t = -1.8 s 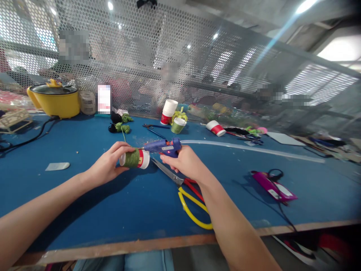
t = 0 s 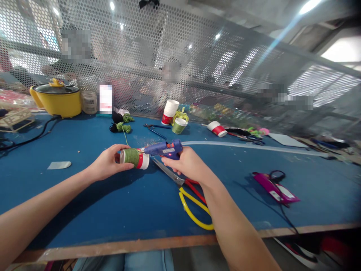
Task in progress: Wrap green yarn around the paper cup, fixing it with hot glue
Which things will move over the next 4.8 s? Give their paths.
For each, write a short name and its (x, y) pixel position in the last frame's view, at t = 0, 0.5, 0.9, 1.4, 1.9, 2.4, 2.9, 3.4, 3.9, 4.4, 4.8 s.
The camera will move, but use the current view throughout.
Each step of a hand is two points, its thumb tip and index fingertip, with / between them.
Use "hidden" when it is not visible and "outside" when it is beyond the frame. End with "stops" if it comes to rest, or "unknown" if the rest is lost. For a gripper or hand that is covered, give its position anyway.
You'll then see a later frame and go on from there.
yarn-wrapped paper cup: (134, 158) (134, 158) (135, 156) (137, 160) (139, 163) (139, 164) (141, 168) stops
blue hot glue gun: (165, 148) (165, 149) (167, 142) (159, 143) hidden hidden hidden hidden (161, 144) hidden hidden
left hand: (134, 164)/(131, 150) (135, 163)/(130, 151) (133, 164)/(131, 148) (130, 166)/(137, 153) (131, 169)/(142, 157) (131, 170)/(141, 153) (134, 177)/(139, 158) (131, 175)/(140, 160) (138, 178)/(139, 154) (136, 174)/(137, 157) (136, 175)/(139, 157)
right hand: (163, 159)/(170, 164) (162, 160)/(169, 164) (162, 153)/(167, 157) (157, 144)/(160, 151) (132, 138)/(136, 154) (138, 142)/(141, 144) (143, 138)/(147, 143) (141, 144)/(144, 149) stops

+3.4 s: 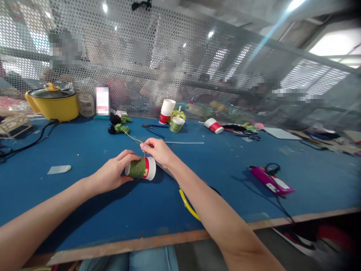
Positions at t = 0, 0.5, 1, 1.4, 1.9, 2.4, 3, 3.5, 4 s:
yarn-wrapped paper cup: (141, 168) (141, 168) (141, 166) (142, 166) (143, 171) (143, 176) (141, 172) (137, 164) (134, 161)
blue hot glue gun: hidden (160, 143) hidden hidden hidden hidden (158, 144) (165, 137) (165, 143)
green yarn bundle: (122, 129) (122, 129) (122, 129) (122, 130) (122, 130) (122, 137) stops
left hand: (131, 176)/(140, 160) (139, 178)/(138, 155) (137, 175)/(137, 157) (136, 176)/(139, 158) (137, 179)/(143, 161) (134, 184)/(145, 165) (133, 181)/(142, 164) (129, 169)/(139, 158) (127, 169)/(137, 155)
right hand: (140, 144)/(144, 149) (138, 149)/(142, 153) (140, 147)/(144, 152) (140, 147)/(144, 152) (138, 151)/(142, 154) (142, 142)/(142, 146) (162, 151)/(163, 152) (162, 146)/(163, 146) (160, 153)/(167, 159)

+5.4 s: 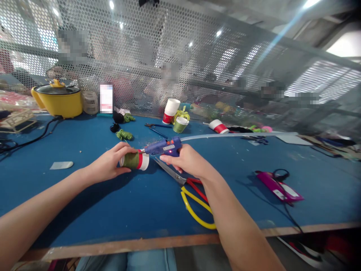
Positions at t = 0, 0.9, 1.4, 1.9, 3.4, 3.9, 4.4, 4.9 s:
yarn-wrapped paper cup: (135, 160) (135, 161) (135, 160) (135, 161) (136, 163) (137, 163) (141, 164) (142, 165)
blue hot glue gun: (166, 148) (165, 147) (165, 148) (166, 148) (169, 138) (162, 146) hidden hidden
left hand: (130, 167)/(137, 153) (131, 169)/(137, 153) (132, 168)/(135, 153) (131, 169)/(135, 154) (130, 170)/(139, 157) (129, 171)/(140, 157) (129, 169)/(143, 163) (131, 169)/(144, 167)
right hand: (160, 157)/(174, 164) (161, 157)/(174, 165) (160, 158)/(176, 167) (160, 157)/(174, 166) (166, 143)/(168, 150) (165, 147)/(169, 152) (136, 148)/(146, 155) (132, 150)/(138, 155)

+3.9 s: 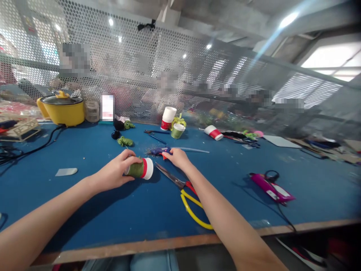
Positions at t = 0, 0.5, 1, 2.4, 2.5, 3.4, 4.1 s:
yarn-wrapped paper cup: (139, 169) (142, 169) (144, 170) (146, 176) stops
left hand: (132, 176)/(141, 163) (131, 174)/(144, 168) (133, 175)/(146, 172) (137, 184)/(147, 168) (135, 184)/(147, 168) (142, 181)/(141, 164) (140, 182)/(145, 166)
right hand: (164, 153)/(168, 158) (138, 154)/(147, 160) (134, 156)/(140, 161) (144, 149)/(148, 152) (144, 150)/(147, 153) stops

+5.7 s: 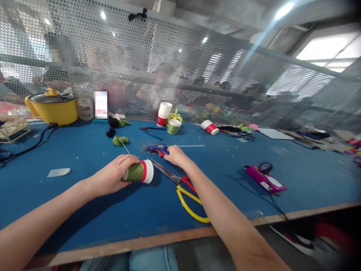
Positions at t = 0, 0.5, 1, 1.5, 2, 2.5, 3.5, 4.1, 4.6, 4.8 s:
yarn-wrapped paper cup: (139, 172) (139, 170) (134, 163) stops
blue hot glue gun: (159, 150) (162, 141) (163, 144) (161, 149) stops
left hand: (131, 178)/(140, 164) (130, 180)/(141, 163) (128, 168)/(136, 157) (128, 169)/(136, 157) (128, 169)/(135, 157) (128, 169)/(135, 157) (131, 170)/(134, 156) (130, 171)/(132, 155) (129, 172)/(135, 157) (129, 172)/(135, 158)
right hand: (164, 157)/(166, 157) (162, 148)/(164, 150) (159, 153)/(161, 156) (157, 157)/(162, 160) (157, 158)/(165, 162) (157, 157)/(162, 161) (158, 159)/(164, 164) (158, 160)/(168, 166) (157, 159)/(165, 164) (157, 159)/(165, 164)

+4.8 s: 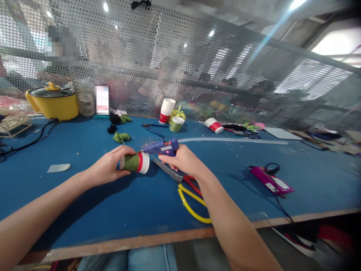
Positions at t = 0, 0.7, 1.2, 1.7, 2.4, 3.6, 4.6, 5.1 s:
yarn-wrapped paper cup: (135, 163) (134, 162) (136, 164) (136, 163) (133, 160) (140, 166) stops
left hand: (130, 169)/(136, 155) (130, 169)/(133, 153) (130, 172)/(137, 157) (127, 167)/(136, 158) (128, 167)/(132, 153) (132, 171)/(143, 163) (133, 175)/(139, 157) (132, 178)/(140, 160)
right hand: (159, 156)/(167, 162) (160, 158)/(169, 165) (158, 157)/(164, 162) (159, 156)/(163, 161) (159, 159)/(163, 165) (143, 141)/(147, 152) (144, 139)/(147, 140) (141, 140)/(143, 141)

